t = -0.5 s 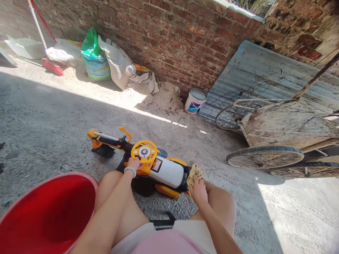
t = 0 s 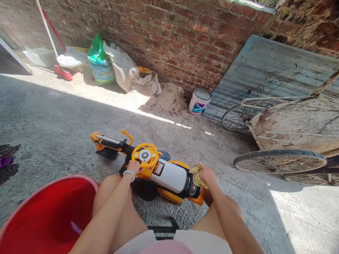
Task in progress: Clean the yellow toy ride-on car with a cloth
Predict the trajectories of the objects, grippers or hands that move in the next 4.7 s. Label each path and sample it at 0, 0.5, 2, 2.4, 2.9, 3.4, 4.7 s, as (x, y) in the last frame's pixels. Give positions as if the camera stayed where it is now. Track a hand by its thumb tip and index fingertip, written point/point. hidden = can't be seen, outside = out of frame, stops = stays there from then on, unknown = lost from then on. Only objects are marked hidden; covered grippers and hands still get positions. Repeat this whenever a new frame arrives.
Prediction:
yellowish cleaning cloth: (198, 176) hidden (198, 187) (180, 200) (179, 176) (163, 170) (165, 182)

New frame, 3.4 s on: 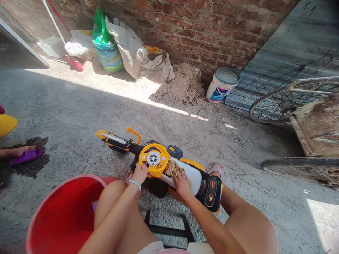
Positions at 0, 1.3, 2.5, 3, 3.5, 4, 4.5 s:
yellowish cleaning cloth: (175, 170) (177, 184) (194, 172) (172, 175) (180, 170) (195, 183) (162, 219)
right hand: (172, 185)/(172, 172) (166, 189)/(161, 187) (191, 175)/(190, 169) (174, 183)/(172, 177) (185, 171)/(183, 165) (193, 186)/(201, 180) (170, 202)/(169, 195)

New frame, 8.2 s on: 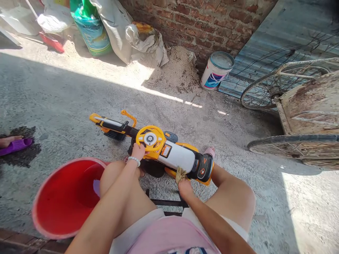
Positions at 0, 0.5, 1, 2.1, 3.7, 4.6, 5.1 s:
yellowish cleaning cloth: (181, 175) (175, 149) hidden (142, 135) (156, 149) (146, 134) (169, 137)
yellow toy ride-on car: (164, 154) (162, 154) (163, 153) (160, 157) hidden (159, 159) (162, 157)
right hand: (181, 186)/(180, 183) (179, 154)/(178, 149) unknown

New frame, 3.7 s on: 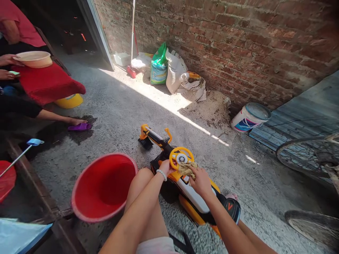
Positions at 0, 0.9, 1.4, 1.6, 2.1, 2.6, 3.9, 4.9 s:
yellowish cleaning cloth: (185, 170) (180, 152) (199, 163) (195, 152) (186, 168) (181, 153) (186, 160) (184, 154)
right hand: (190, 176)/(188, 167) (173, 158)/(175, 159) (198, 165)/(197, 165) (194, 157)/(193, 156) (183, 173)/(184, 170) (178, 161)/(178, 157) (181, 168)/(181, 169) (179, 162)/(180, 165)

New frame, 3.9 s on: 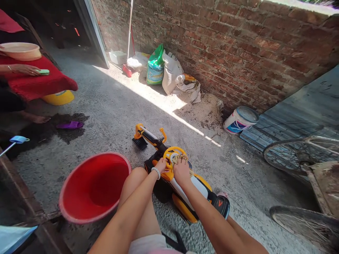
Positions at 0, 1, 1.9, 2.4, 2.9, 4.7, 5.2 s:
yellowish cleaning cloth: (180, 159) (179, 153) (174, 155) (185, 158) (180, 152) hidden (225, 196)
right hand: (175, 167)/(175, 168) (173, 161)/(174, 164) (173, 162)/(174, 162) (183, 166)/(182, 169) (177, 159)/(178, 154) unknown

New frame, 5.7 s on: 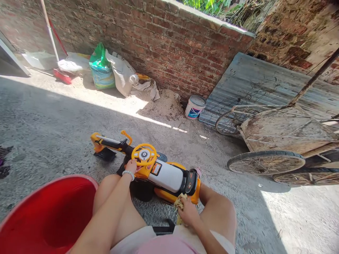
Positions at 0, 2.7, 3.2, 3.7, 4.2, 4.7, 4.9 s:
yellowish cleaning cloth: (181, 202) (188, 192) (183, 195) (188, 189) (159, 161) (180, 165) (167, 159)
yellow toy ride-on car: (154, 171) (149, 168) (147, 168) (148, 166) stops
left hand: (136, 158)/(138, 159) (134, 162)/(135, 162) (156, 182)/(156, 181) (134, 160)/(133, 150) (135, 158)/(135, 149) stops
right hand: (182, 205)/(182, 201) (182, 182)/(183, 185) (179, 185)/(180, 188) (179, 189)/(183, 189) (159, 165)/(157, 163) (177, 164)/(177, 164) (168, 163)/(166, 162)

